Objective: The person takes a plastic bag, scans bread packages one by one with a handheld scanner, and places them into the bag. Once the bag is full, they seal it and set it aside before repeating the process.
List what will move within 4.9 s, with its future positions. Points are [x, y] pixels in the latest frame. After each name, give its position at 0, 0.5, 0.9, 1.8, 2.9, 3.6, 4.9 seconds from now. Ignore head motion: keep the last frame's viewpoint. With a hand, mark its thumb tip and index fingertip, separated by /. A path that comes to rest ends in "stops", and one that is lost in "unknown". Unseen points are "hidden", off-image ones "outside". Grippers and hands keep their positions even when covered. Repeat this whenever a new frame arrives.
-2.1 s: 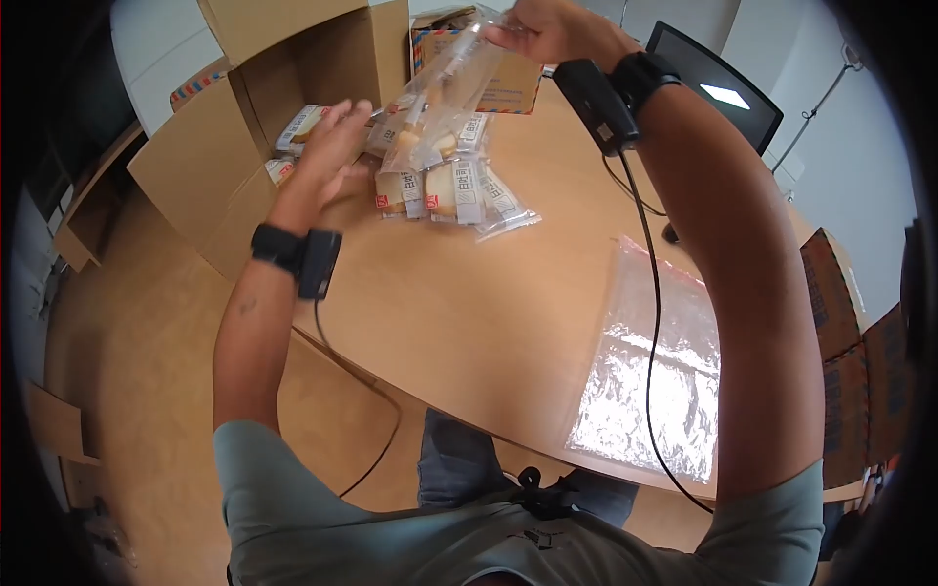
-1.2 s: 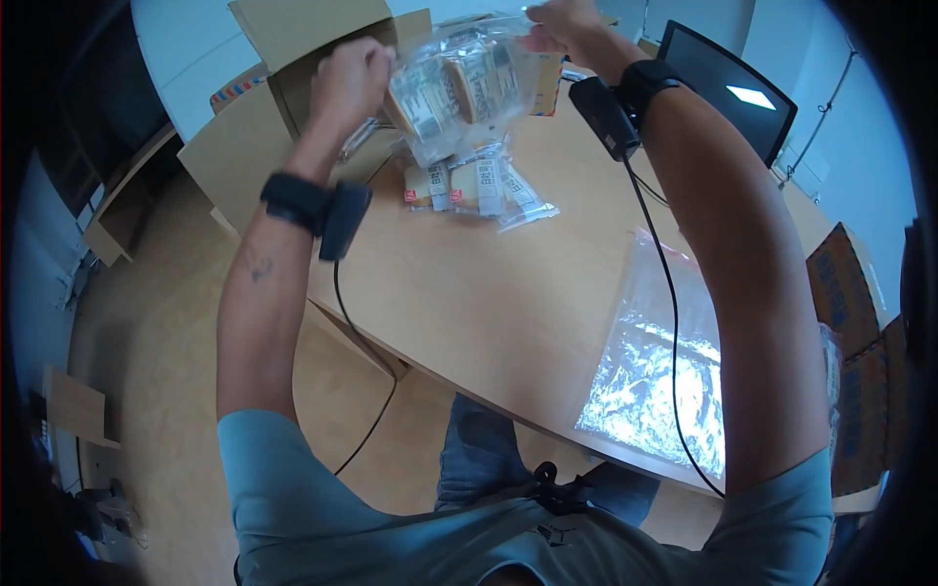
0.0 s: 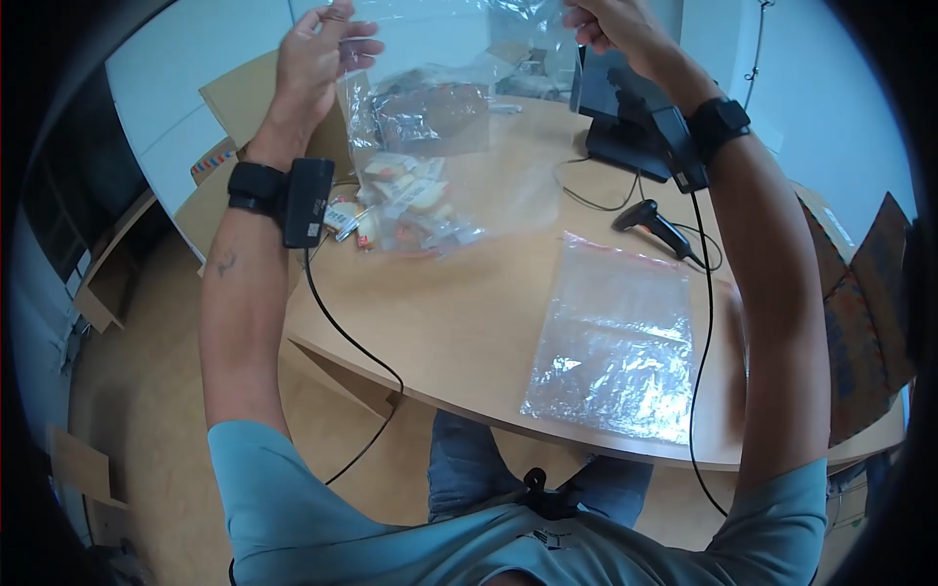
clear plastic bag with red seal strip: [457, 117] [571, 115] [574, 104] [629, 353] [610, 341] [609, 344] [611, 351]
left hand: [344, 6]/[354, 16] [474, 25]/[484, 31] [461, 39]/[472, 41] [539, 404]/[567, 400] [529, 405]/[549, 392] [576, 276]/[583, 253] [560, 430]/[551, 364]
right hand: outside/[569, 11] [692, 23]/[675, 33] [682, 90]/[676, 94] [702, 440]/[719, 392] [682, 434]/[684, 410] [666, 440]/[670, 415] [676, 441]/[699, 415]

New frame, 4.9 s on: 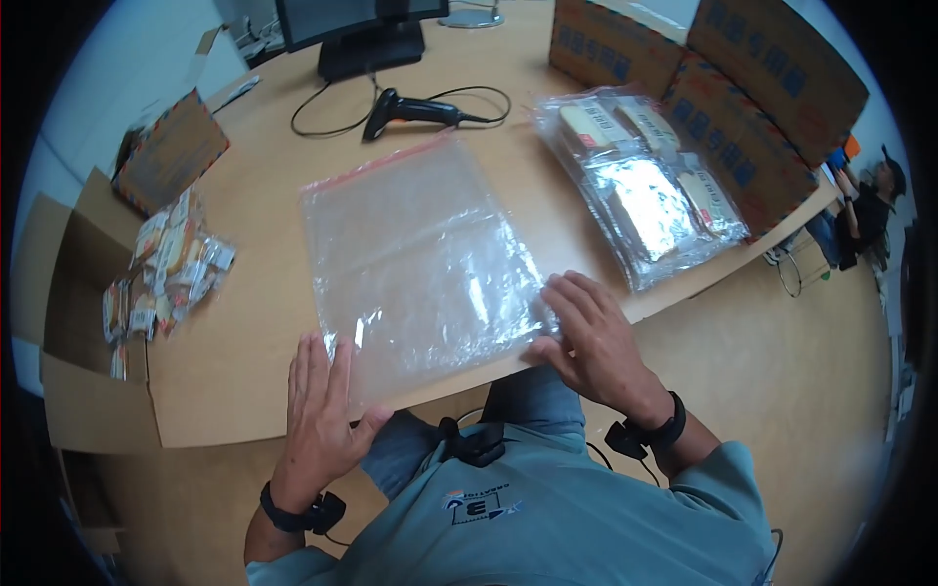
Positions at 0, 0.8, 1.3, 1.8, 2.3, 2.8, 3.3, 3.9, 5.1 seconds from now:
clear plastic bag with red seal strip: [642, 183] [642, 183] [644, 182] [651, 187] [639, 141] [260, 114] [138, 218] [117, 239] [110, 209]
left hand: [389, 408]/[339, 345] [473, 129]/[452, 152] [547, 109]/[542, 117] [573, 100]/[573, 112] [552, 56]/[558, 63] [139, 137]/[151, 125] [92, 260]/[99, 263] [114, 280]/[105, 262] [46, 215]/[52, 209]
right hand: [538, 344]/[550, 301] [731, 194]/[741, 200] [743, 202]/[744, 215] [746, 194]/[743, 212] [749, 180]/[740, 189] outside/[432, 5] [148, 126]/[153, 126] [95, 163]/[100, 178] [146, 126]/[155, 118]

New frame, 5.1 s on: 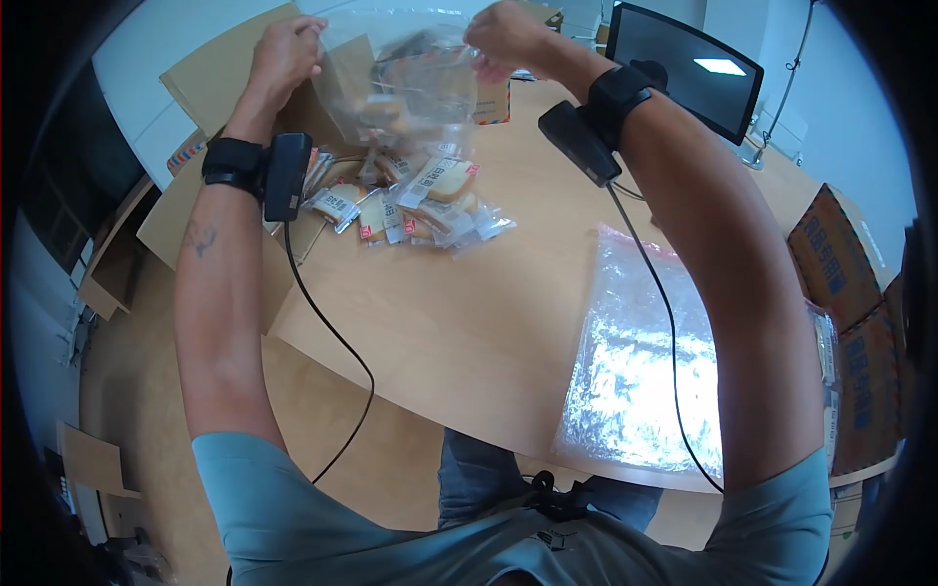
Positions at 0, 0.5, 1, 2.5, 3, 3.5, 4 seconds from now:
clear plastic bag with red seal strip: [399, 88] [386, 79] [459, 26] [633, 97] [692, 123] [708, 356] [659, 354]
left hand: [318, 26]/[324, 27] outside outside outside outside [717, 508]/[748, 483] [586, 375]/[570, 323]
right hand: [482, 47]/[493, 48] [496, 5]/[493, 25] outside [760, 79]/[754, 95] [781, 93]/[785, 123] [764, 264]/[762, 228] [736, 310]/[740, 293]

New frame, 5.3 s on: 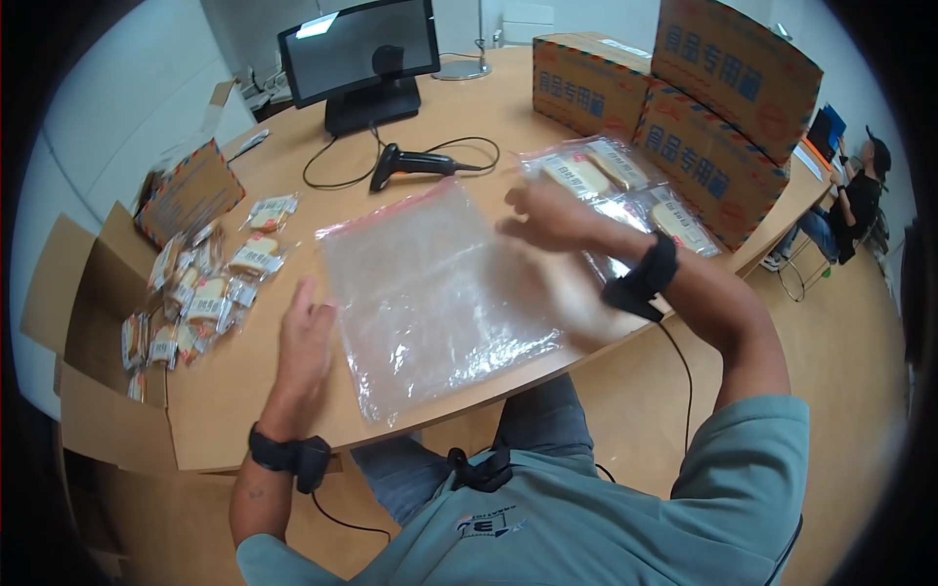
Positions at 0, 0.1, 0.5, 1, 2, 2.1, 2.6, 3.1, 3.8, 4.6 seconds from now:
clear plastic bag with red seal strip: [623, 202] [623, 202] [623, 202] [623, 202] [623, 202] [623, 202] [623, 202] [623, 202] [620, 221] [620, 216]
left hand: [335, 303]/[328, 284] [319, 264]/[311, 243] [509, 161]/[501, 175] [539, 224]/[535, 202] [381, 369]/[343, 318] [359, 356]/[328, 317] [410, 422]/[357, 355] [407, 425]/[376, 373] [508, 134]/[492, 157] [531, 143]/[530, 153]
right hand: [505, 227]/[520, 215] [556, 177]/[569, 175] [712, 226]/[717, 231] [704, 238]/[711, 236] [547, 326]/[539, 314] [535, 346]/[521, 333] [518, 367]/[501, 349] [516, 323]/[502, 295] [708, 228]/[712, 233] [711, 212]/[718, 221]

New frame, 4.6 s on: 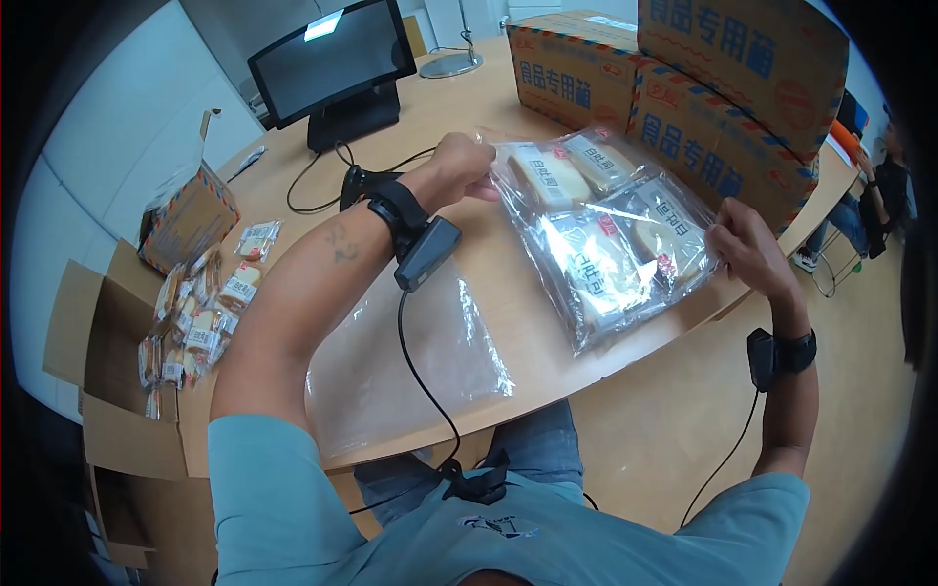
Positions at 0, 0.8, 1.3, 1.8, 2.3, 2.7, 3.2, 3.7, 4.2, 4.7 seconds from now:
clear plastic bag with red seal strip: [604, 231] [244, 236] [177, 296] [168, 291] [155, 262] [149, 263] [119, 259] [163, 232] [231, 203] [359, 345]
left hand: [491, 154]/[493, 164] [136, 266]/[142, 263] [124, 328]/[140, 322] [115, 318]/[123, 307] [83, 256]/[90, 248] [70, 269]/[77, 260] [41, 276]/[48, 272] [57, 252]/[69, 237] [89, 297]/[106, 262] [308, 447]/[309, 433]
right hand: [715, 227]/[725, 237] [240, 167]/[259, 162] [171, 239]/[171, 248] [148, 233]/[164, 229] [148, 210]/[162, 201] [132, 180]/[141, 180] [104, 171]/[122, 165] [155, 117]/[167, 115] [352, 70]/[337, 62] [502, 387]/[480, 375]

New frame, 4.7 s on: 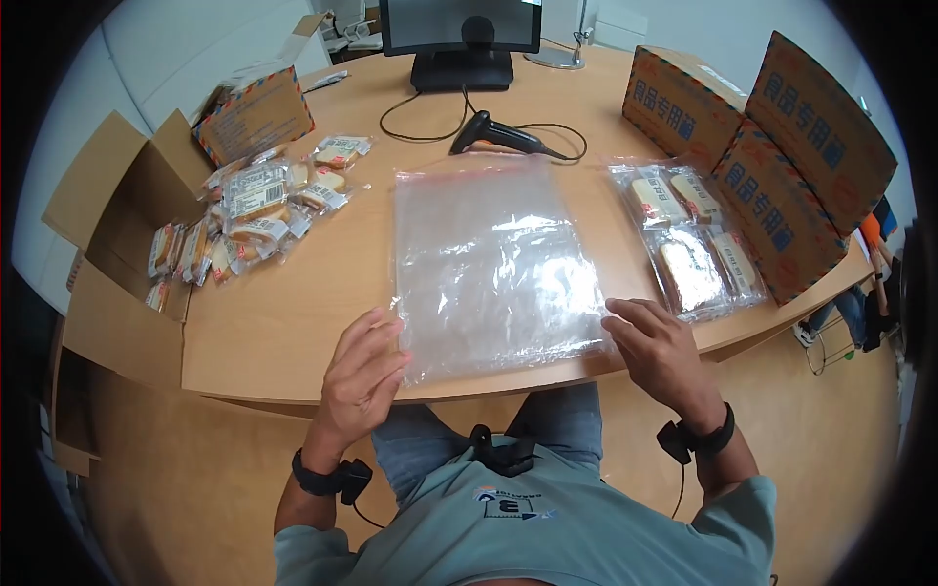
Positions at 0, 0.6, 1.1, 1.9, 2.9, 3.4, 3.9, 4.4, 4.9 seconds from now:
clear plastic bag with red seal strip: [689, 239] [689, 239] [689, 239] [689, 239] [686, 246] [694, 232] [658, 176] [258, 123] [232, 183]
left hand: [395, 371]/[404, 355] [432, 387]/[392, 326] [442, 383]/[404, 326] [446, 392]/[406, 338] [621, 171]/[605, 184] [617, 163]/[613, 172] [531, 107]/[534, 123] [181, 117]/[189, 114] [186, 201]/[178, 197]
right hand: [623, 339]/[614, 322] [614, 332]/[614, 301] [611, 332]/[614, 313] [612, 345]/[618, 312] [759, 277]/[761, 281] [770, 253]/[773, 264] [770, 202]/[774, 214] [342, 46]/[356, 54] [277, 114]/[277, 115]

